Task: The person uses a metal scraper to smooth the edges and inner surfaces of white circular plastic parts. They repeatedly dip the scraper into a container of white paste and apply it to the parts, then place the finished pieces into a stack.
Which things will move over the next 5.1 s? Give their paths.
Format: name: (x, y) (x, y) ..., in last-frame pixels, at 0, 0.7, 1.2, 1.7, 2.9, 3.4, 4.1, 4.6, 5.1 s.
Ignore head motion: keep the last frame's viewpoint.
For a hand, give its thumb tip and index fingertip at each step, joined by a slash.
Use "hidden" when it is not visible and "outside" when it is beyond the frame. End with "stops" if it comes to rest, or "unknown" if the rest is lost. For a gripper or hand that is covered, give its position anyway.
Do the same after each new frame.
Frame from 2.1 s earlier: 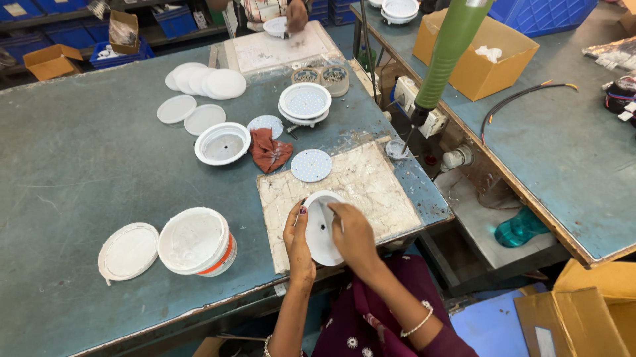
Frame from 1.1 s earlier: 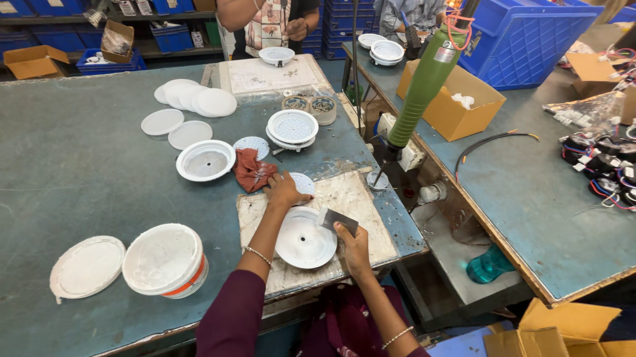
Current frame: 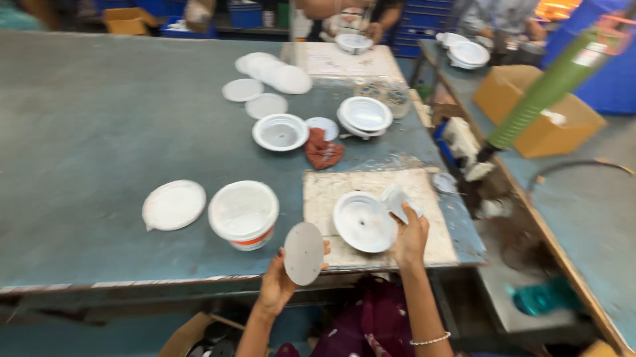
metal scraper: (400, 204) (243, 194) (243, 202) (274, 184) (280, 255) (325, 240) (343, 243) (347, 268) (343, 274)
round LED plate: (303, 253) (289, 264) (289, 264) (275, 277) (263, 256) (300, 257) (319, 256) stops
left hand: (283, 249)/(311, 236) (293, 260)/(310, 246) (287, 259)/(309, 244) (257, 264)/(301, 250) (256, 269)/(276, 233) (290, 267)/(305, 238) (313, 266)/(319, 237) (311, 253)/(321, 236) (302, 244)/(328, 245)
right hand: (402, 202)/(395, 198) (251, 196)/(246, 188) (246, 204)/(242, 194) (276, 189)/(267, 183) (300, 285)/(282, 260) (327, 247)/(318, 230) (336, 245)/(334, 234) (338, 266)/(335, 251) (342, 277)/(330, 259)

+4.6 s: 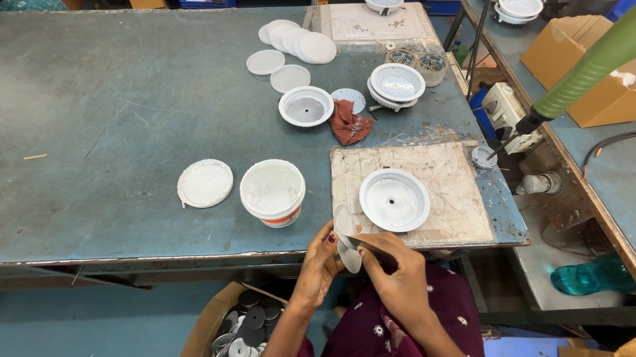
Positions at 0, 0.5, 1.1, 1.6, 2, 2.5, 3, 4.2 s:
metal scraper: (372, 251) (368, 257) (384, 244) (382, 245) (376, 256) (370, 242) (377, 245) (462, 181)
round LED plate: (347, 239) (348, 238) (355, 243) (345, 236) (344, 232) (347, 236) (351, 232) (409, 196)
left hand: (334, 235)/(343, 217) (324, 226)/(350, 226) (322, 222)/(360, 225) (316, 223)/(347, 209) (324, 230)/(336, 205) (328, 240)/(336, 204) (339, 242)/(328, 199) (417, 217)/(404, 178)
right hand: (362, 248)/(359, 233) (366, 259)/(354, 242) (389, 250)/(373, 233) (385, 252)/(373, 238) (375, 261)/(365, 248) (369, 246)/(359, 232) (378, 253)/(371, 238) (456, 181)/(459, 178)

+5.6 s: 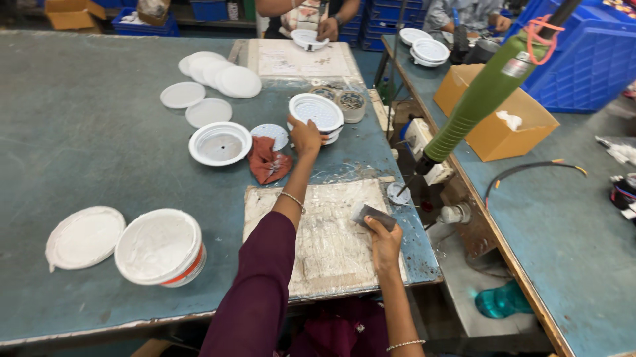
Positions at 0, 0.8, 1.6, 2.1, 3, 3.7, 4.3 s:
metal scraper: (376, 218) (369, 220) (351, 215) (165, 246) (158, 266) (150, 239) (201, 213)
white round plastic housing: (220, 144) (238, 150) (233, 254) stops
white paste tub with orange label: (161, 249) (161, 249) (161, 249) (163, 251) (170, 259) (157, 256) (142, 249)
left hand: (310, 120)/(290, 114) (237, 160)/(219, 151) (174, 299)/(111, 294) (173, 281)/(133, 239) (182, 279)/(131, 242) (178, 281)/(127, 241) (170, 279)/(131, 243)
right hand: (369, 220)/(370, 217) (366, 220)/(368, 217) (346, 214)/(353, 208) (173, 249)/(156, 245) (168, 274)/(156, 263) (143, 251)/(146, 229) (208, 216)/(206, 204)

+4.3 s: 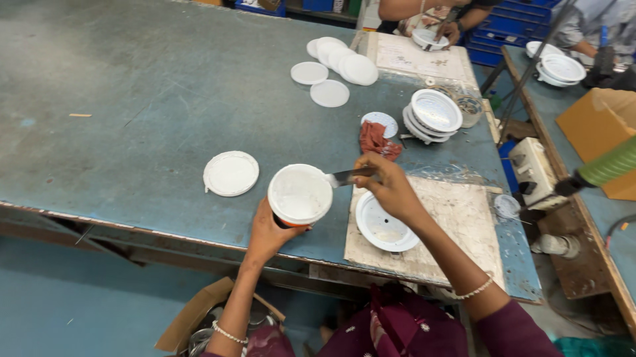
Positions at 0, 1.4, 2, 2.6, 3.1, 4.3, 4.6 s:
metal scraper: (351, 178) (408, 222) (407, 242) (425, 225) (403, 223) (441, 229) (447, 226)
white round plastic housing: (388, 221) (409, 223) (422, 228) (424, 228) (422, 226) (416, 220) (417, 218)
left hand: (310, 228)/(283, 190) (378, 206)/(380, 191) (393, 224)/(398, 197) (390, 219)/(398, 196) (388, 216)/(398, 194) (384, 194)/(396, 182) (383, 193)/(395, 184)
right hand: (357, 181)/(357, 170) (413, 238)/(410, 219) (406, 261)/(406, 240) (426, 224)/(424, 228) (402, 229)/(401, 213) (440, 231)/(437, 221) (444, 227)/(441, 217)

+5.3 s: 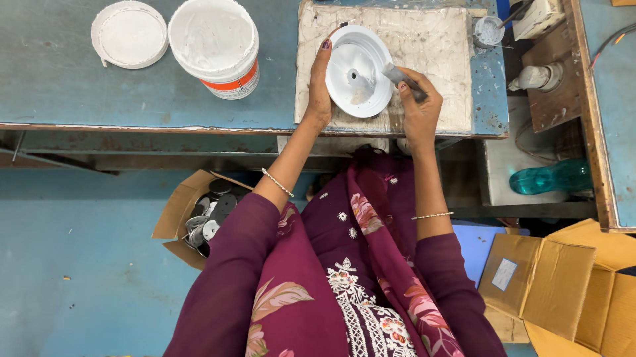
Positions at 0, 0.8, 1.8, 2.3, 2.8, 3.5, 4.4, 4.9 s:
metal scraper: (403, 81) (405, 82) (403, 87) (392, 80) (401, 83) (300, 82) (395, 95) (397, 93)
white round plastic housing: (358, 71) (358, 73) (356, 80) (354, 71) (359, 74) (250, 101) (343, 88) (336, 86)
left hand: (323, 49)/(339, 41) (324, 49)/(339, 35) (330, 60)/(339, 45) (324, 45)/(335, 32) (335, 48)/(344, 35) (330, 73)/(338, 58) (322, 68)/(328, 46) (315, 76)/(318, 45)
right hand: (400, 83)/(400, 70) (401, 84)/(401, 71) (399, 90)/(401, 80) (391, 85)/(392, 73) (398, 87)/(401, 77) (296, 84)/(288, 78) (393, 100)/(397, 87) (393, 99)/(397, 90)

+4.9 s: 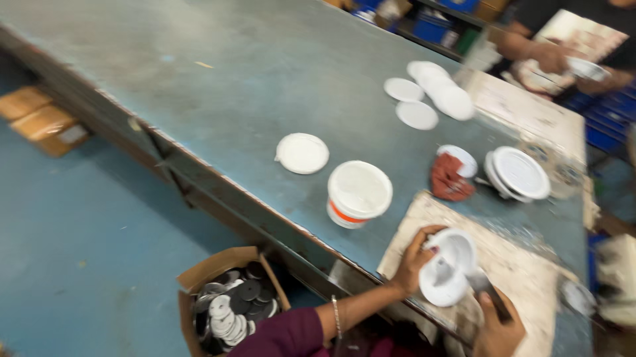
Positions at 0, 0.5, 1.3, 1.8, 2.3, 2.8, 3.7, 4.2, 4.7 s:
metal scraper: (487, 292) (479, 287) (448, 290) (487, 277) (453, 280) (468, 258) (441, 305) (453, 287) (463, 289)
left hand: (434, 250)/(443, 228) (436, 255)/(444, 232) (442, 260)/(449, 233) (442, 257)/(447, 232) (438, 253)/(448, 232) stops
right hand: (482, 295)/(488, 288) (478, 292)/(479, 278) (447, 299)/(451, 284) (479, 277)/(485, 264) (452, 285)/(460, 271) (460, 256)/(460, 264) (446, 309)/(440, 287) (453, 292)/(453, 272) (465, 297)/(466, 279)

